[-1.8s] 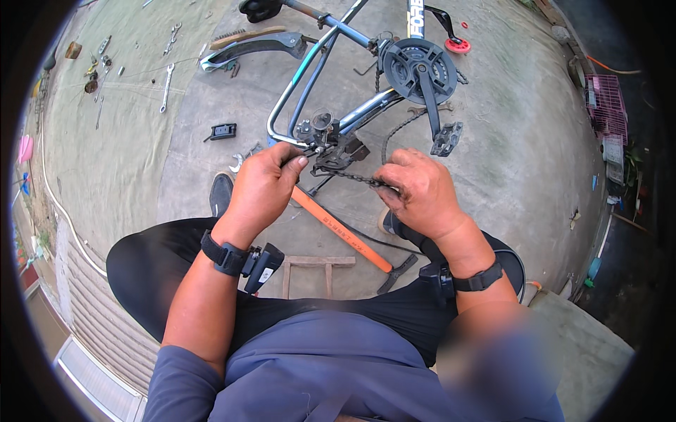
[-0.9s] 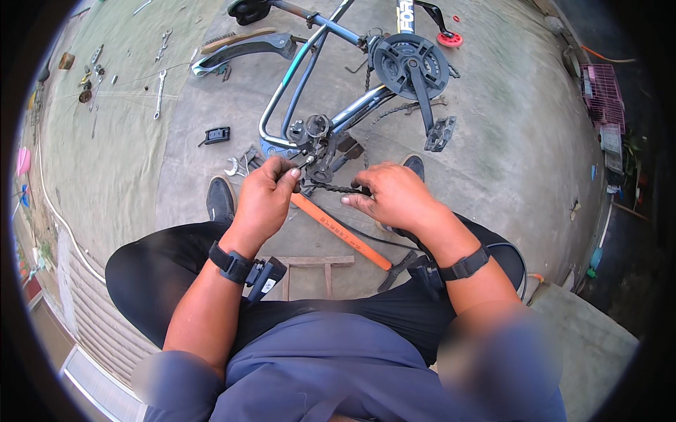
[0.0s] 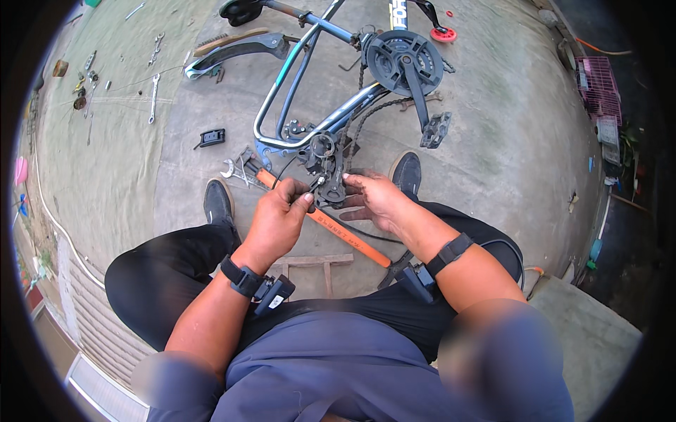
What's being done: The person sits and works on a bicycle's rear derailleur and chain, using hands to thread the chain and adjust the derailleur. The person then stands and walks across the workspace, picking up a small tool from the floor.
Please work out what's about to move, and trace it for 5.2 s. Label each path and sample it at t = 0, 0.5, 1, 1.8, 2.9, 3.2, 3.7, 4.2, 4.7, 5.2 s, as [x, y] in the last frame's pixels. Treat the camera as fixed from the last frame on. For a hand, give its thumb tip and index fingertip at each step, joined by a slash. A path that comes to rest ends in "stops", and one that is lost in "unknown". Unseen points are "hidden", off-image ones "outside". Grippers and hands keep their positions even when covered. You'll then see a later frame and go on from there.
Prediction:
black rear derailleur: [327, 171] [331, 175] [330, 179] [333, 182] [309, 183] [306, 184] [301, 182] [304, 184] [311, 186] [311, 186]
bicycle chain: [359, 124] [355, 124] [356, 124] [358, 127] [365, 172] [362, 172] [360, 170] [358, 153] [368, 149] [369, 146]
left hand: [309, 196]/[308, 196] [316, 206]/[314, 203] [313, 194]/[301, 184] [320, 161]/[326, 165] [296, 162]/[301, 163] [293, 164]/[297, 164] [290, 162]/[292, 162] [290, 163]/[294, 163] [298, 162]/[302, 163] [298, 161]/[303, 162]
right hand: [347, 172]/[340, 177] [345, 175]/[340, 175] [343, 178]/[342, 178] [340, 186]/[350, 181] [339, 218]/[343, 220] [334, 222]/[338, 230] [330, 211]/[331, 221] [330, 184]/[334, 185] [327, 175]/[322, 182] [328, 175]/[324, 180]

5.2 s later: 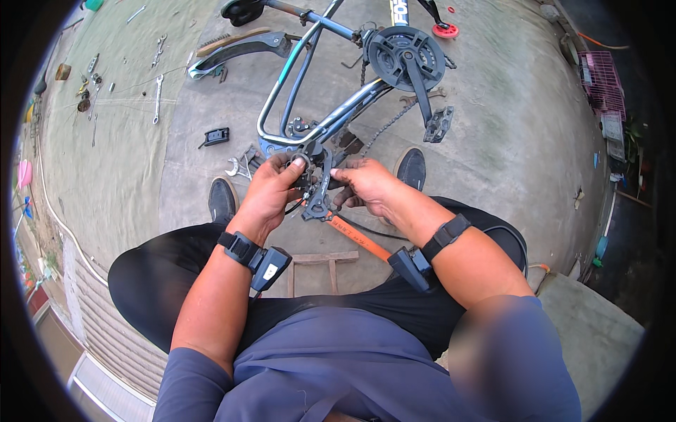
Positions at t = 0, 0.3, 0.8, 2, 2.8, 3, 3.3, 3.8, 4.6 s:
black rear derailleur: [315, 183] [315, 182] [315, 181] [344, 188] [341, 186] [340, 186] [331, 187] [322, 184] [304, 183]
bicycle chain: [372, 141] [372, 140] [372, 139] [359, 139] [356, 147] [355, 146] [379, 140] [393, 135] [346, 128]
left hand: [301, 158]/[306, 159] [300, 158]/[305, 158] [301, 158]/[306, 157] [338, 211]/[332, 183] [313, 190]/[310, 180] [311, 187]/[309, 176] [319, 187]/[322, 172] [319, 188]/[317, 171] [276, 158]/[301, 161]
right hand: [332, 171]/[328, 176] [332, 171]/[327, 174] [332, 171]/[328, 175] [348, 169]/[344, 173] [351, 181]/[348, 165] [350, 179]/[346, 163] [343, 175]/[335, 164] [334, 174]/[329, 163] [331, 165]/[329, 159]

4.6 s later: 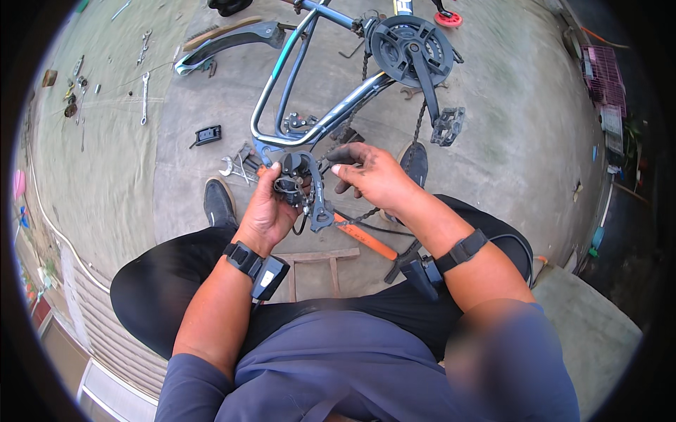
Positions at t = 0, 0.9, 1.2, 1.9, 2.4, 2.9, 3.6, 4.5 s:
black rear derailleur: [303, 187] [308, 188] [313, 185] [317, 166] stops
bicycle chain: [348, 129] [409, 138] [404, 144] [424, 127] [428, 130] [435, 155] [439, 152] [439, 151]
left hand: [272, 162]/[299, 163] [282, 160]/[307, 164] [287, 158]/[308, 163] [285, 162]/[297, 149] [326, 178]/[302, 162] [311, 178]/[295, 153] [291, 188]/[299, 142] [289, 188]/[295, 148]
right hand: [333, 169]/[330, 162] [323, 198]/[332, 145] [316, 219]/[332, 149] [320, 207]/[326, 193] [328, 208]/[339, 191] [339, 207]/[346, 189] [358, 203]/[357, 185] [356, 203]/[356, 185]

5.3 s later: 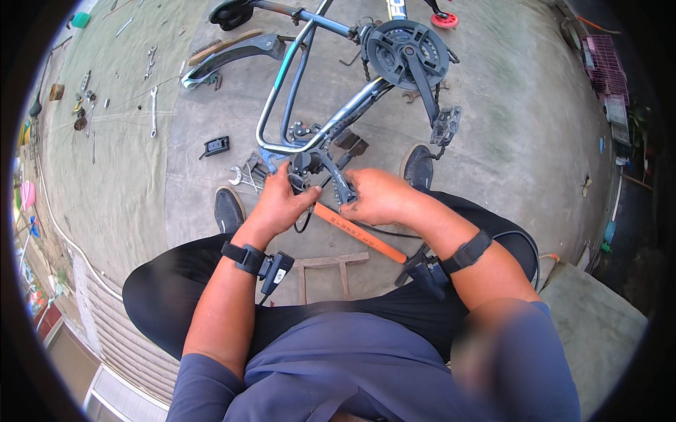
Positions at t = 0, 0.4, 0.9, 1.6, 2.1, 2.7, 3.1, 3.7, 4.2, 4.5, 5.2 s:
bicycle chain: [431, 154] [423, 138] [423, 136] [418, 141] [414, 145] [414, 142] [420, 142] [414, 147] [414, 149] [415, 148] [431, 142]
left hand: [318, 189]/[302, 164] [302, 196]/[308, 155] [299, 193]/[309, 156] [314, 191]/[297, 159] [325, 182]/[304, 174] [323, 184]/[312, 179] [319, 191]/[308, 170] [319, 192]/[299, 171] [325, 190]/[313, 176] [324, 186]/[310, 172] [313, 196]/[303, 159]
right hand: [344, 210]/[352, 194] [370, 208]/[366, 187] [370, 214]/[365, 189] [353, 206]/[356, 185] [343, 205]/[348, 188] [346, 202]/[353, 185] [354, 202]/[361, 185] [348, 209]/[358, 189] [343, 211]/[355, 188] [343, 209]/[353, 185] [365, 207]/[359, 179]

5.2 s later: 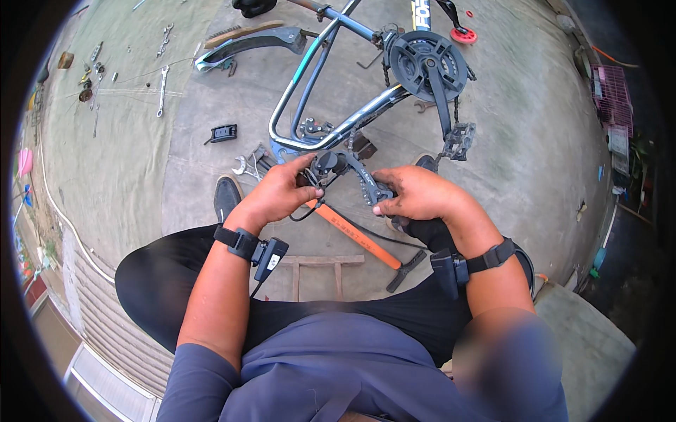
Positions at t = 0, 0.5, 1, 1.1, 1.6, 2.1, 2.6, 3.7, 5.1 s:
black rear derailleur: [340, 171] [341, 168] [337, 164] [338, 165] [337, 164] [338, 164] [340, 166] [335, 160] [355, 183]
bicycle chain: [444, 154] [442, 156] [436, 159] [437, 160] [436, 159] [437, 159] [443, 157] [437, 157] [415, 135]
left hand: [322, 194]/[315, 156] [323, 191]/[314, 157] [337, 181]/[320, 163] [337, 181]/[320, 163] [337, 180]/[317, 161] [336, 180]/[318, 159] [327, 186]/[317, 155] [334, 181]/[319, 158] [354, 210]/[344, 168]
right hand: [373, 210]/[368, 182] [370, 208]/[367, 183] [354, 206]/[362, 195] [354, 206]/[362, 195] [354, 206]/[362, 194] [354, 205]/[362, 191] [366, 202]/[363, 179] [354, 204]/[360, 182] [369, 173]/[361, 162]

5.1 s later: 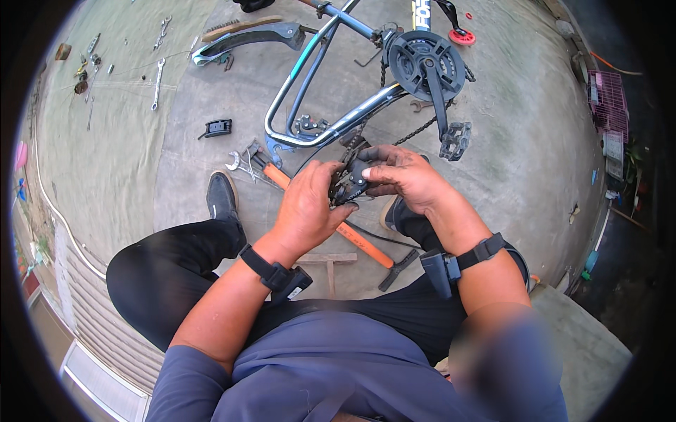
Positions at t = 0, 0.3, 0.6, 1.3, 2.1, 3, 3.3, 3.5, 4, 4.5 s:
black rear derailleur: [351, 181] [352, 183] [354, 184] [351, 181] [352, 183] [336, 177] [343, 185] [345, 186] [348, 177] [347, 175]
left hand: [348, 208]/[340, 165] [350, 209]/[341, 173] [351, 210]/[348, 179] [354, 210]/[337, 185] [346, 214]/[339, 186] [338, 199]/[335, 185] [343, 206]/[341, 190] [347, 202]/[344, 189] [343, 199]/[338, 180] [342, 196]/[338, 178]
right hand: [365, 171]/[357, 160] [370, 170]/[360, 158] [370, 169]/[359, 158] [365, 164]/[360, 159] [369, 177]/[359, 158] [354, 172]/[349, 140] [350, 143]/[342, 146] [337, 145]/[338, 159] [350, 133]/[338, 143] [352, 130]/[340, 144]

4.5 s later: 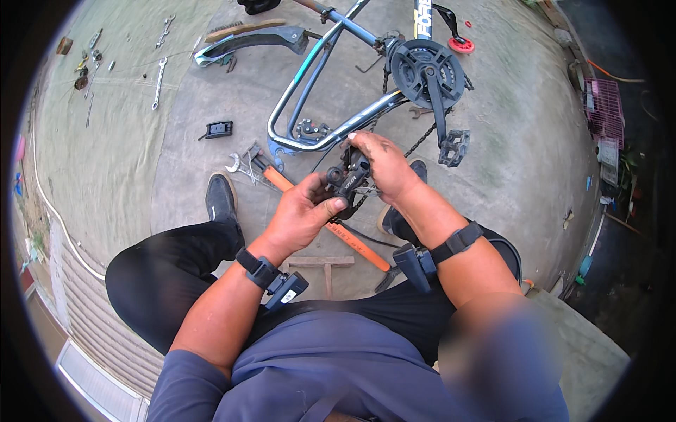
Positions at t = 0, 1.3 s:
black rear derailleur: [350, 179] [329, 193]
left hand: [344, 199]/[341, 182] [338, 185]/[336, 205]
right hand: [355, 135]/[343, 148] [337, 148]/[336, 148]

